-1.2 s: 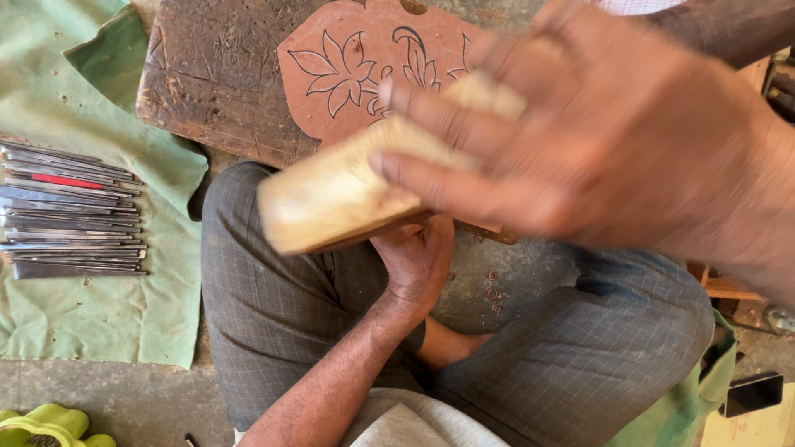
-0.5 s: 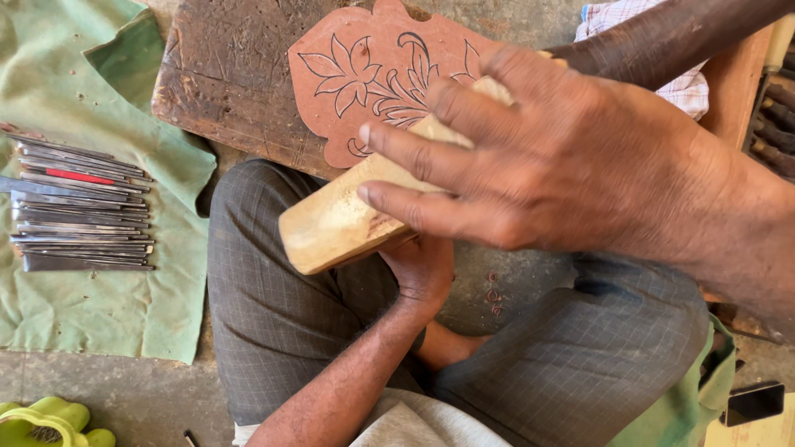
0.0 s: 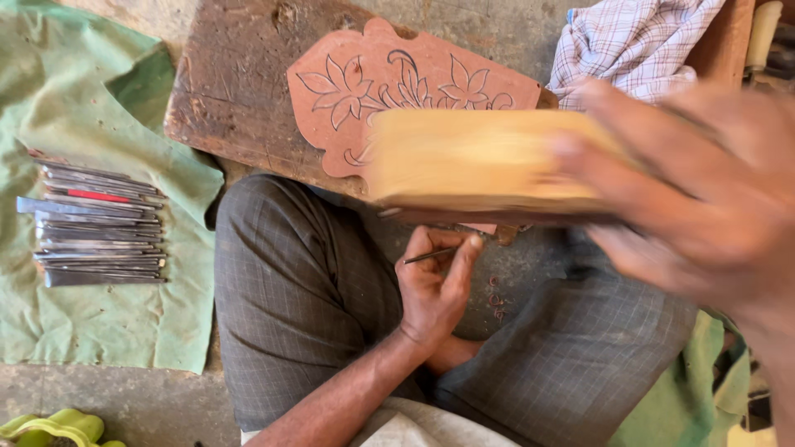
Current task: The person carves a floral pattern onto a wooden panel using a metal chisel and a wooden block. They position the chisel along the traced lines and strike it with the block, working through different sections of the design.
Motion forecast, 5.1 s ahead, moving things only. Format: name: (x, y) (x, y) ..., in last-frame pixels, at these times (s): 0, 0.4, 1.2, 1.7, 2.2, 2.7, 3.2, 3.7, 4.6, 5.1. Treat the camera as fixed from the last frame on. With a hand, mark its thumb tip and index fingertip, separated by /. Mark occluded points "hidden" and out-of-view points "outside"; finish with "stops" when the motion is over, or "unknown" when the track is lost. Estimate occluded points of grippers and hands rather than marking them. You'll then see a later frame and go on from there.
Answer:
wooden striking block: (509, 165) (745, 343) (725, 399) (727, 397) (724, 383) (470, 140) (419, 117) (429, 98) (439, 77) (472, 65)
thin metal chisel: (437, 253) (476, 244) (398, 206) (405, 207) (406, 202) hidden hidden hidden (430, 169) (429, 158)
left hand: (475, 243)/(464, 243) (476, 258)/(469, 252) (422, 193)/(410, 194) (430, 193)/(418, 197) (431, 188)/(420, 195) (432, 200)/(433, 200) (425, 192)/(426, 178) (430, 176)/(426, 171) (443, 166)/(429, 166) (448, 164)/(433, 160)
right hand: (613, 210)/(568, 143) (737, 357)/(750, 308) (763, 378)/(729, 344) (765, 377)/(738, 340) (778, 367)/(727, 331) (528, 166)/(516, 98) (486, 127)/(434, 75) (506, 124)/(440, 58) (533, 134)/(467, 37) (549, 124)/(509, 10)

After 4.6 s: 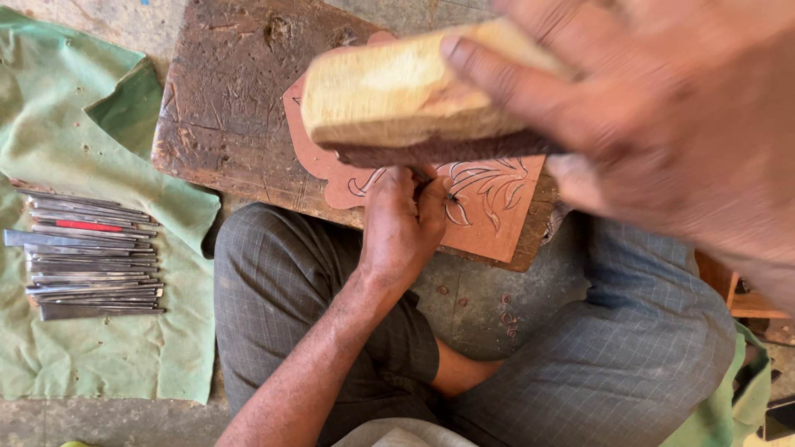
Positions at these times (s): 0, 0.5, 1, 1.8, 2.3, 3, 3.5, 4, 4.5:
wooden striking block: (441, 97) (475, 82) (518, 48) (563, 56) (570, 67) (606, 52) (579, 65) (558, 72) (577, 55)
thin metal chisel: (430, 183) (428, 171) (436, 159) (454, 155) (464, 153) (471, 142) (466, 146) (462, 152) (457, 152)
left hand: (443, 179)/(429, 180) (448, 177)/(432, 172) (456, 172)/(443, 161) (466, 178)/(456, 164) (468, 175)/(462, 163) (467, 174)/(461, 163) (467, 178)/(459, 164) (465, 180)/(457, 168) (465, 181)/(454, 168)
right hand: (542, 154)/(474, 58) (557, 141)/(517, 26) (565, 113)/(552, 6) (601, 116)/(597, 13) (613, 128)/(613, 16) (617, 127)/(619, 8) (621, 132)/(610, 14) (618, 133)/(613, 12) (606, 115)/outside

